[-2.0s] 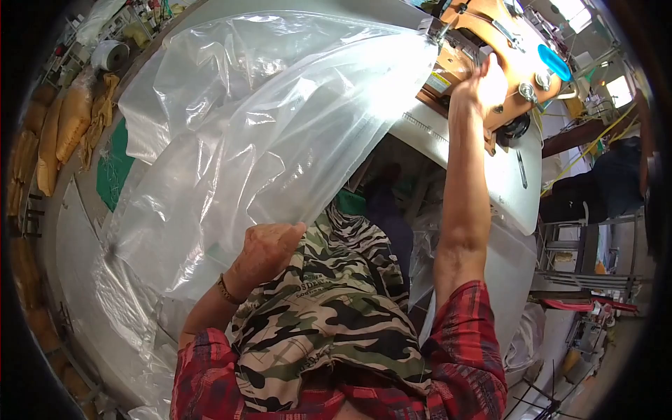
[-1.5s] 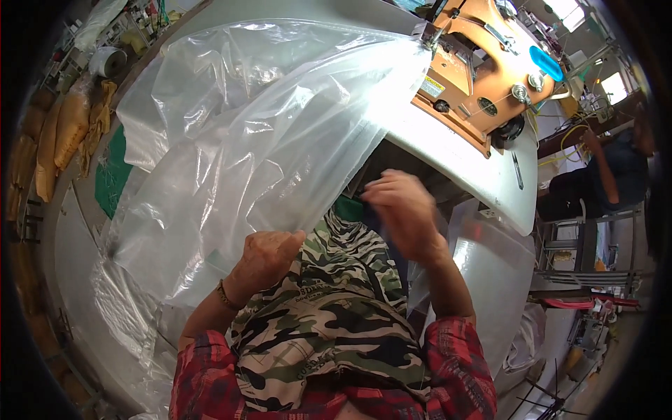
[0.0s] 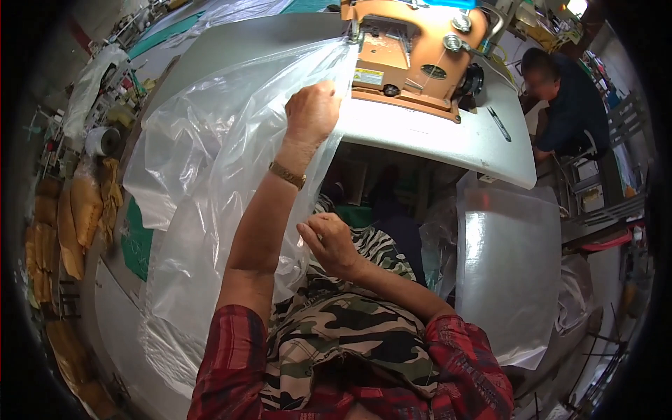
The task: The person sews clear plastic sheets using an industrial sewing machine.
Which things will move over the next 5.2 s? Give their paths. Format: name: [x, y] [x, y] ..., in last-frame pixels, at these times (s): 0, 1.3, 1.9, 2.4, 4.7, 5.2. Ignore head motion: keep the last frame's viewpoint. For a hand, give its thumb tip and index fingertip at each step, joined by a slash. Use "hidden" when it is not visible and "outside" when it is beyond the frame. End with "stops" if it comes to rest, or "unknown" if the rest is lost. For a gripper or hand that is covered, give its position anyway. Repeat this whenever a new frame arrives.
clear plastic sheet bag: [226, 173] [231, 161] [226, 162] [222, 157] [232, 154] [233, 160]
left hand: [341, 98]/[330, 101] [331, 105]/[328, 104] [330, 106]/[323, 109] [332, 106]/[328, 106] [337, 121]/[338, 122] [336, 118]/[338, 117]
right hand: [302, 229]/[309, 233] [322, 158]/[335, 168] [306, 184]/[319, 185] [281, 140]/[275, 132] [346, 77]/[339, 71] [356, 59]/[352, 56]

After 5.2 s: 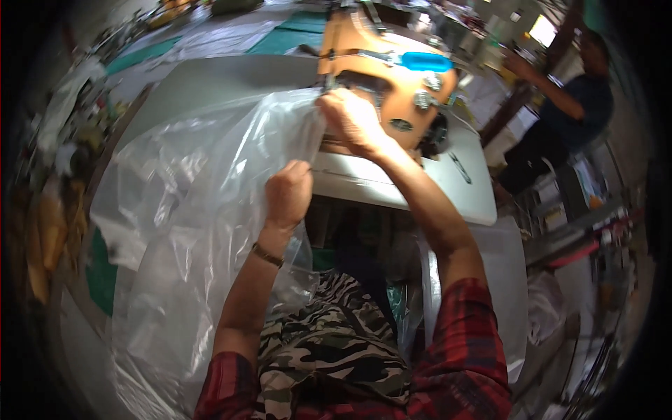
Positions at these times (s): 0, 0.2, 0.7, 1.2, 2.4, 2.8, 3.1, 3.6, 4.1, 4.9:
left hand: [304, 171]/[306, 169] [305, 172]/[306, 166] [304, 173]/[305, 157] [301, 173]/[304, 153] [300, 157]/[301, 156] [297, 163]/[309, 145] [295, 165]/[310, 143] [298, 158]/[303, 136] [304, 155]/[310, 143] [315, 161]/[317, 149]
right hand: [326, 112]/[323, 109] [334, 116]/[330, 112] [337, 117]/[330, 111] [332, 126]/[319, 116] [331, 119]/[319, 112] [330, 119]/[319, 113] [326, 118]/[322, 113] [318, 114]/[319, 111] [319, 114]/[317, 109] [326, 117]/[332, 105]

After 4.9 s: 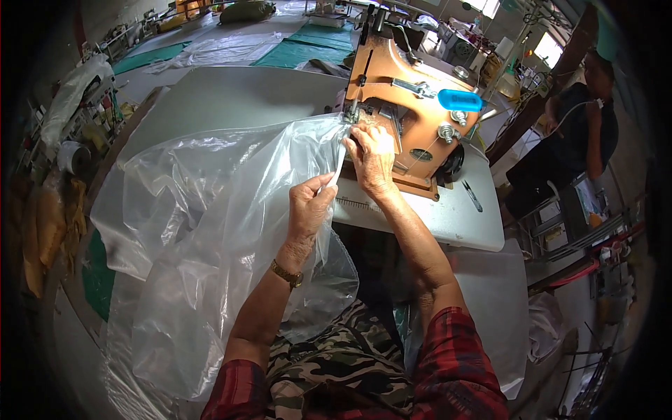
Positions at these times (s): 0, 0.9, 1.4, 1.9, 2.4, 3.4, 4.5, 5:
clear plastic sheet bag: [215, 231] [218, 224] [226, 215] [229, 218] [230, 218] [216, 240] [222, 255] [223, 282]
left hand: [334, 189]/[336, 176] [330, 191]/[335, 177] [331, 179]/[334, 167] [332, 172]/[337, 160] [337, 151]/[338, 147] [265, 306]/[263, 298] [303, 317]/[297, 316] [312, 330]/[309, 327]
right hand: [346, 142]/[354, 131] [346, 151]/[346, 134] [350, 148]/[348, 129] [347, 148]/[345, 133] [344, 145]/[343, 130] [285, 276]/[285, 274] [377, 291]/[379, 293] [323, 353]/[335, 348]

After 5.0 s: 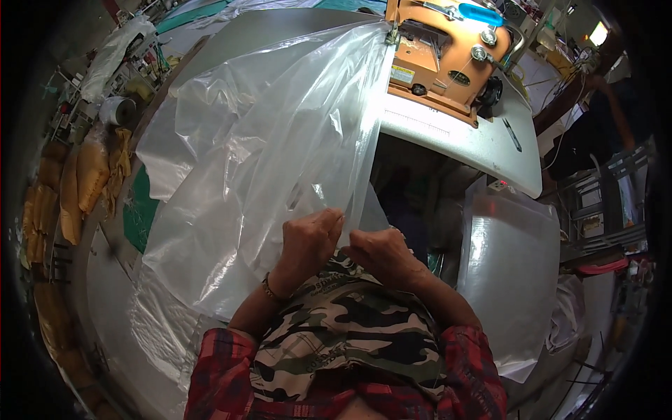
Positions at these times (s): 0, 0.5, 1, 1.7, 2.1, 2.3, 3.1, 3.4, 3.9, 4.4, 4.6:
clear plastic sheet bag: [262, 163] [263, 160] [269, 142] [230, 164] [249, 173] [248, 176] [241, 188] [238, 192] [249, 160] [246, 147] [245, 142]
left hand: [342, 221]/[339, 218] [332, 220]/[329, 224] [285, 206]/[282, 208] [309, 222]/[311, 214] [326, 219]/[327, 212] [324, 222]/[325, 206] [332, 210]/[328, 201] [325, 201]/[322, 186] [319, 198]/[325, 176] [330, 190]/[325, 177] [326, 188]/[323, 178]
right hand: [349, 253]/[362, 249] [326, 272]/[333, 265] [334, 198]/[355, 174] [306, 209]/[304, 201] [345, 171]/[341, 163] [341, 173]/[341, 169] [341, 190]/[340, 185] [339, 189]/[337, 184] [333, 172]/[341, 161] [347, 152]/[359, 137] [352, 143]/[364, 129]

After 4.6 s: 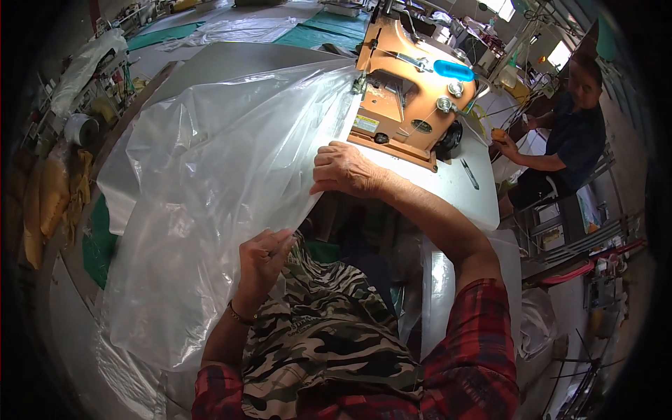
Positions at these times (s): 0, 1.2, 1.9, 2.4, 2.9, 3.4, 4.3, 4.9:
clear plastic sheet bag: [210, 194] [235, 181] [229, 163] [220, 190] [221, 205] [222, 209] [215, 227] [247, 182]
left hand: [291, 242]/[288, 232] [311, 240]/[315, 230] [330, 145]/[329, 146] [273, 238]/[267, 228] [280, 295]/[280, 300] [309, 254]/[307, 256] [298, 255]/[305, 252] [248, 217]/[247, 219]
right hand: [316, 196]/[328, 182] [338, 128]/[335, 140] [340, 116]/[331, 124] [319, 211]/[325, 194] [326, 246]/[332, 249] [347, 249]/[351, 243] [307, 268]/[304, 256] [314, 204]/[329, 188]

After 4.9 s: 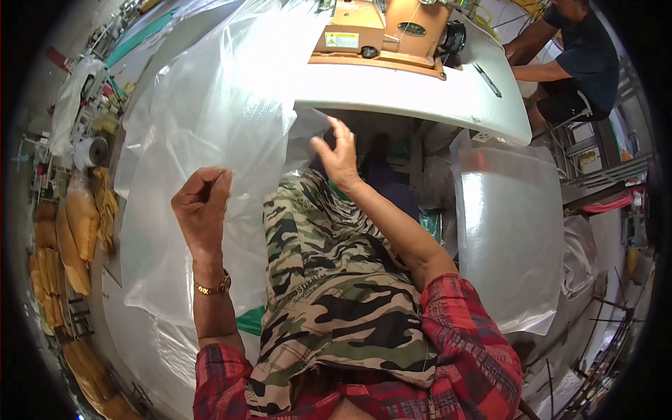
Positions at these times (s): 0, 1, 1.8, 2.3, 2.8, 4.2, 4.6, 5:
clear plastic sheet bag: [215, 142] [200, 140] [161, 153] [199, 136] [169, 88] [202, 101] [199, 155] [200, 183]
left hand: [226, 176]/[225, 179] [166, 129]/[166, 131] [200, 146]/[198, 147] [281, 196]/[280, 188] [240, 187]/[235, 182] [270, 207]/[268, 202] [293, 194]/[291, 192] [301, 193]/[299, 193]
right hand: [312, 142]/[326, 121] [278, 167]/[281, 168] [287, 133]/[289, 126] [242, 128]/[239, 117] [245, 70]/[246, 59] [240, 163]/[235, 154] [310, 147]/[311, 143] [305, 157]/[298, 152]

